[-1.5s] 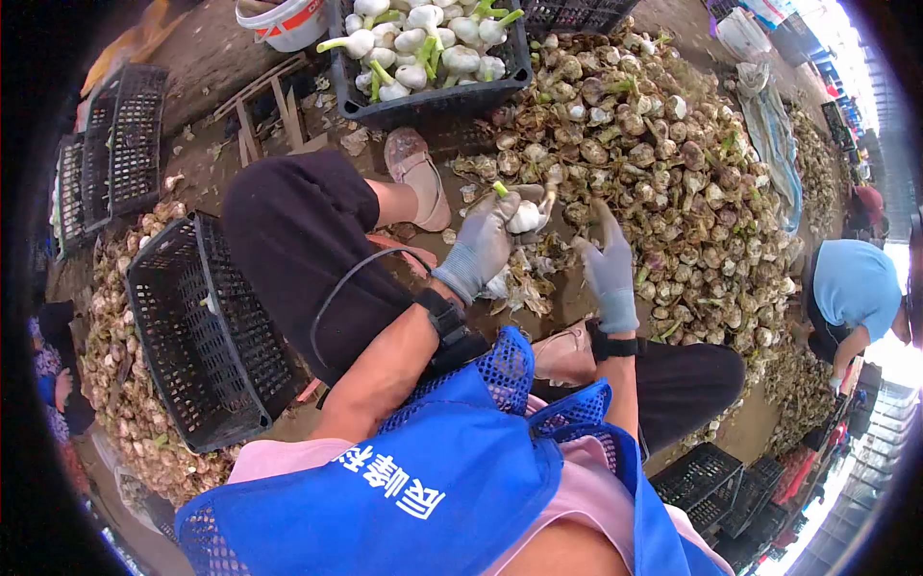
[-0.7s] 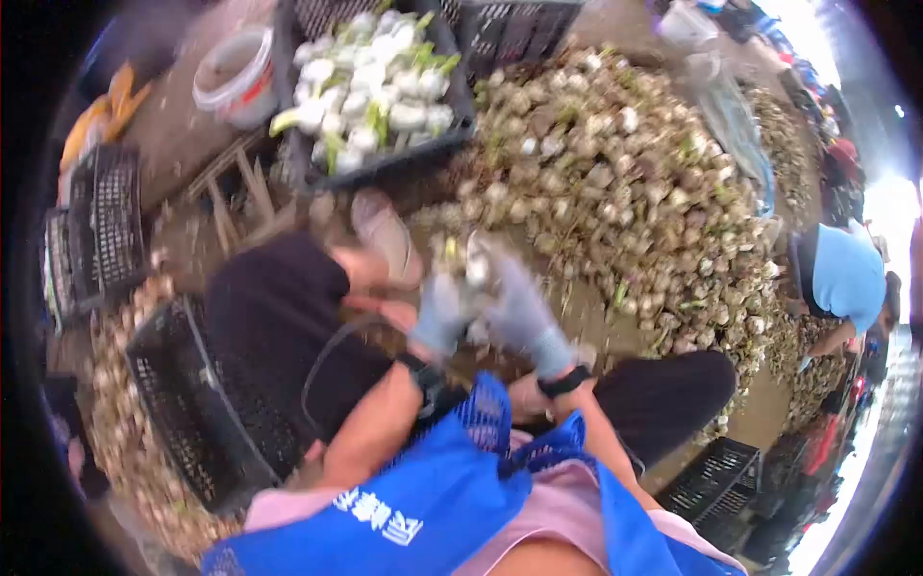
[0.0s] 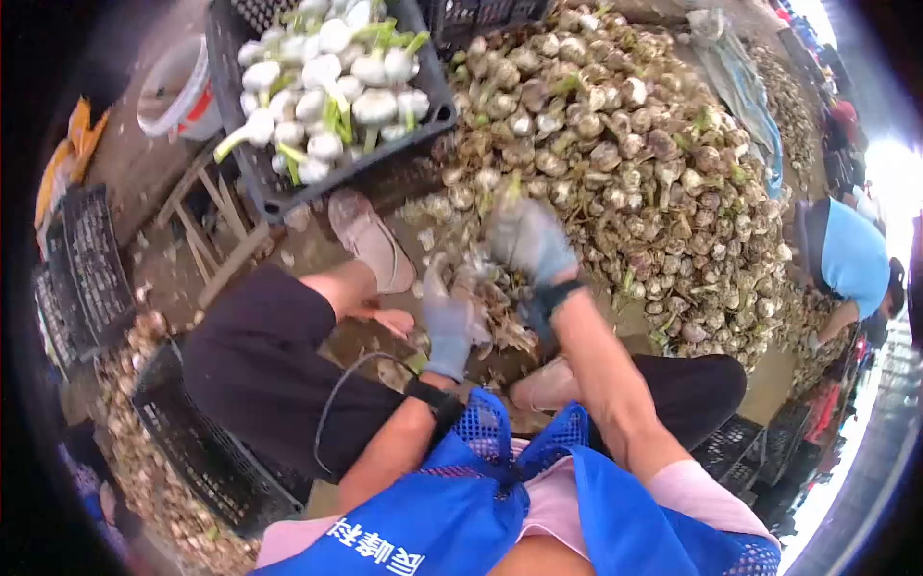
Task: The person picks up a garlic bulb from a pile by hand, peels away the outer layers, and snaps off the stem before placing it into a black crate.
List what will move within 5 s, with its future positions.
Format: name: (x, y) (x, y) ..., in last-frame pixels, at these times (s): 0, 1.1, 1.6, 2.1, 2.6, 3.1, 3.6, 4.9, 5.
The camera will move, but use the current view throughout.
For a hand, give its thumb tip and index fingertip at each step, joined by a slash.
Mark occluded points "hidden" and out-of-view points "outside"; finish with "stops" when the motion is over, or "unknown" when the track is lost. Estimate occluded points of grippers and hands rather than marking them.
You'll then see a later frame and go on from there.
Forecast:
garlic bulb: (505, 219) (495, 272) (513, 301) (494, 306) (514, 308) (496, 302) (488, 315) (493, 306) (487, 307)
left hand: (472, 274)/(455, 260) (490, 278)/(492, 248) (504, 299)/(500, 271) (465, 280)/(490, 296) (529, 322)/(504, 274) (492, 287)/(499, 278) (449, 286)/(471, 285) (473, 281)/(490, 276) (473, 283)/(488, 276)
right hand: (511, 201)/(501, 199) (546, 264)/(528, 260) (551, 307)/(542, 296) (528, 306)/(523, 291) (534, 334)/(521, 321) (508, 344)/(501, 336) (522, 350)/(521, 322) (513, 323)/(510, 311) (513, 321)/(511, 305)

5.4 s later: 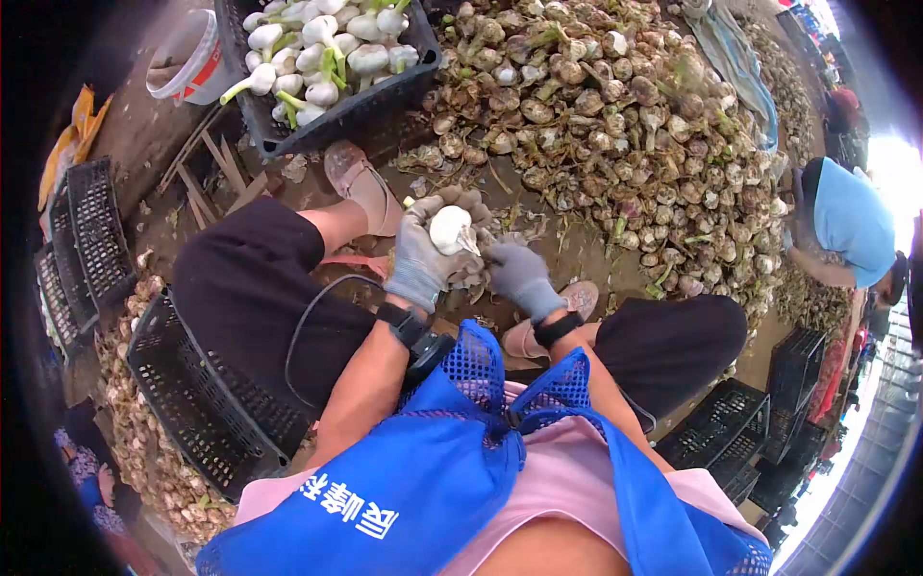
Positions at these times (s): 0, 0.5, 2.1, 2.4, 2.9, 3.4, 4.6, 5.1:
garlic bulb: (451, 229) (432, 227) hidden hidden hidden hidden hidden hidden
garlic bulb: hidden hidden (499, 242) (491, 237) (482, 237) (491, 240) (481, 231) (482, 236)
left hand: (437, 202)/(455, 192) (409, 199)/(427, 196) (480, 217)/(490, 215) (494, 216)/(488, 209) (460, 200)/(488, 222) (469, 214)/(510, 226) (472, 214)/(493, 205) (480, 211)/(489, 207)
right hand: (484, 265)/(485, 253) (487, 257)/(474, 254) (528, 227)/(514, 218) (519, 237)/(511, 231) (516, 239)/(499, 233) (515, 242)/(506, 235) (559, 217)/(557, 199) (512, 228)/(502, 227)

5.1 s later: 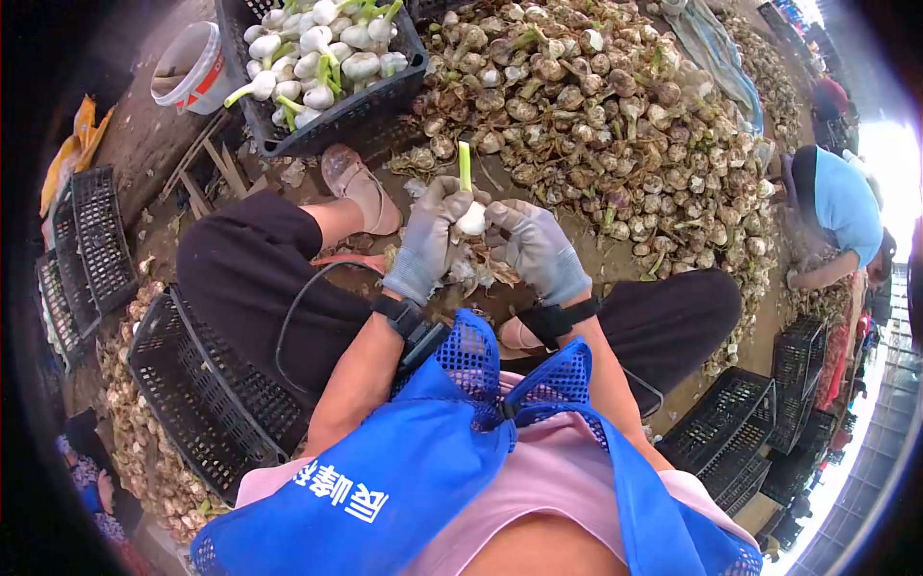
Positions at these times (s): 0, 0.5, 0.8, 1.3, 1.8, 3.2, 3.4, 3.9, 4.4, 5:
garlic bulb: (469, 216) (471, 217) (468, 215) (471, 211) (465, 204) (463, 205) (448, 208) (400, 118) (359, 43) (359, 43)
garlic bulb: hidden hidden hidden hidden hidden hidden hidden hidden (415, 183) (485, 200)
left hand: (466, 192)/(474, 190) (479, 194)/(470, 190) (469, 192)/(471, 189) (466, 186)/(473, 184) (443, 177)/(467, 172) (445, 178)/(465, 177) (430, 185)/(445, 186) (408, 191)/(413, 192) (408, 200)/(410, 197) (499, 201)/(487, 180)
right hand: (497, 206)/(488, 208) (491, 224)/(490, 215) (510, 218)/(502, 205) (495, 218)/(487, 216) (492, 235)/(487, 217) (489, 220)/(492, 176) (474, 238)/(472, 207) (431, 110)/(432, 102) (431, 180)/(424, 177) (512, 184)/(503, 183)

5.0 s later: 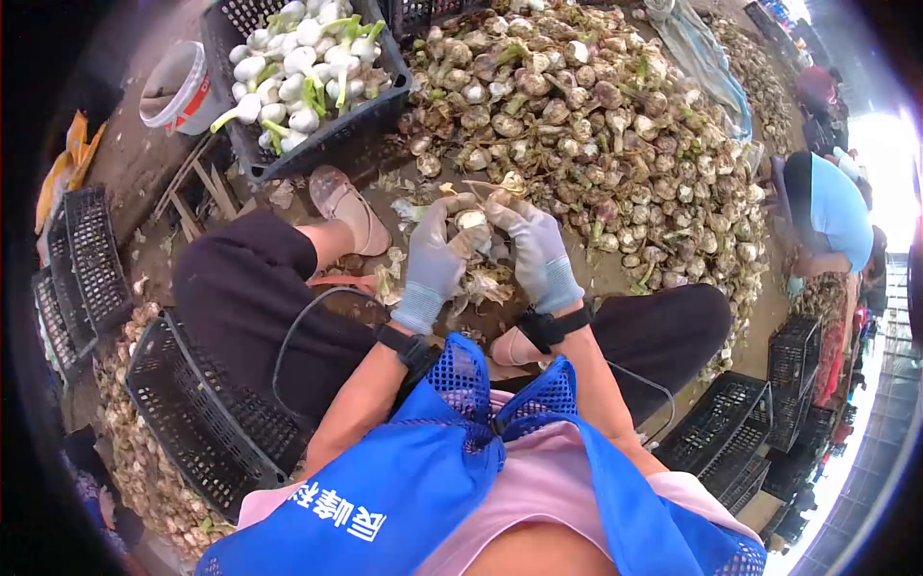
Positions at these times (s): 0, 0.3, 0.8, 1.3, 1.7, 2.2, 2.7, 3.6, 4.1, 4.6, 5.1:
garlic bulb: (470, 225) (480, 235) (463, 241) (474, 223) (448, 216) (470, 234) (440, 230) (454, 229) (451, 239) (437, 242) (437, 240)
left hand: (483, 225)/(471, 204) (475, 222)/(467, 206) (450, 209)/(466, 208) (489, 231)/(470, 195) (448, 203)/(460, 191) (465, 214)/(460, 208) (405, 195)/(443, 193) (428, 207)/(447, 196) (425, 200)/(451, 212) (411, 192)/(438, 207) (416, 195)/(433, 208)
right hand: (496, 208)/(488, 206) (509, 223)/(495, 211) (488, 233)/(476, 223) (487, 241)/(477, 234) (494, 228)/(489, 218) (504, 241)/(489, 225) (511, 246)/(512, 224) (497, 236)/(491, 214) (472, 243)/(470, 218) (469, 292)/(476, 282) (462, 304)/(463, 297)

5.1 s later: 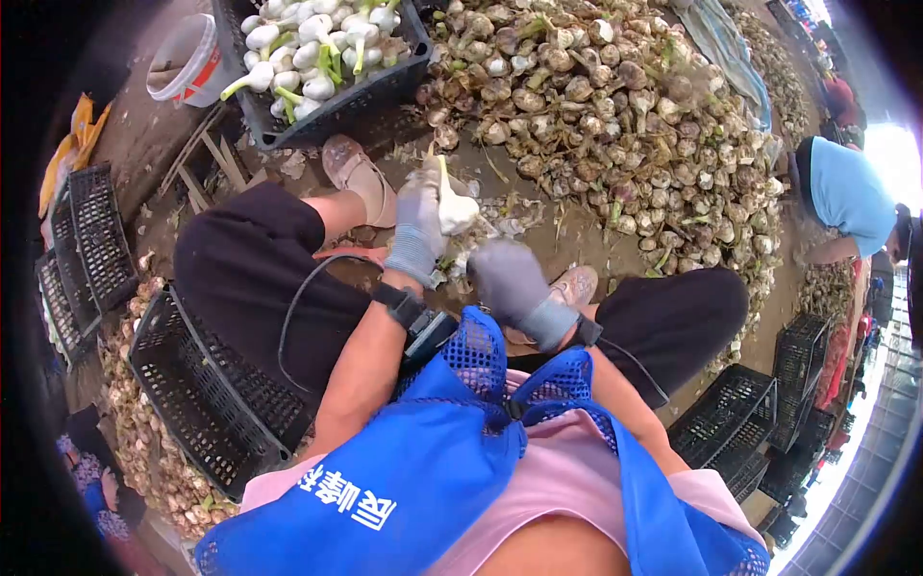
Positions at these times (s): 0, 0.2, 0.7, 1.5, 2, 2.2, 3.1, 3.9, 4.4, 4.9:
garlic bulb: (446, 137) (446, 137) (446, 137) (441, 128) (439, 182) (468, 183) (493, 199) (494, 204) (471, 209) (455, 200)
left hand: (436, 164)/(453, 179) (410, 160)/(437, 175) (428, 172)/(446, 191) (448, 196)/(452, 193) (412, 184)/(421, 181) (450, 166)/(459, 151) (487, 192)/(486, 175) (480, 187)/(490, 178) (443, 179)/(474, 194) (459, 200)/(471, 194)
right hand: (479, 279)/(481, 272) (487, 284)/(491, 276) (485, 190)/(476, 181) (446, 125)/(447, 111) (452, 172)/(455, 152) (497, 175)/(493, 166) (556, 196)/(541, 182) (523, 200)/(514, 191) (510, 219)/(499, 206) (507, 221)/(497, 206)

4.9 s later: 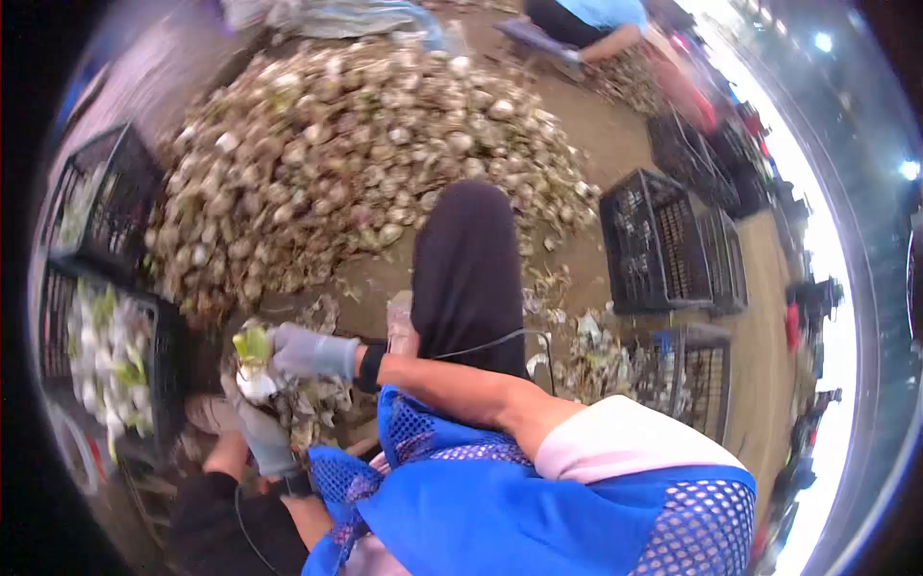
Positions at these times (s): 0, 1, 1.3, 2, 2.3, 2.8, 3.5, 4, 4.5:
garlic bulb: (257, 379) (262, 375) (258, 382) (260, 379) (260, 374) (260, 381) (257, 380) (244, 397) (213, 399)
left hand: (249, 384)/(256, 367) (243, 381)/(258, 362) (224, 381)/(238, 357) (233, 370)/(240, 363) (238, 367)/(243, 364) (230, 387)/(239, 372) (236, 380)/(239, 367) (216, 400)/(218, 387) (191, 424)/(198, 393)
right hand: (274, 369)/(264, 364) (313, 389)/(315, 377) (279, 373)/(257, 341) (270, 371)/(252, 345) (271, 372)/(275, 368) (278, 377)/(275, 369) (274, 376)/(268, 362) (310, 387)/(319, 377) (318, 439)/(324, 428)

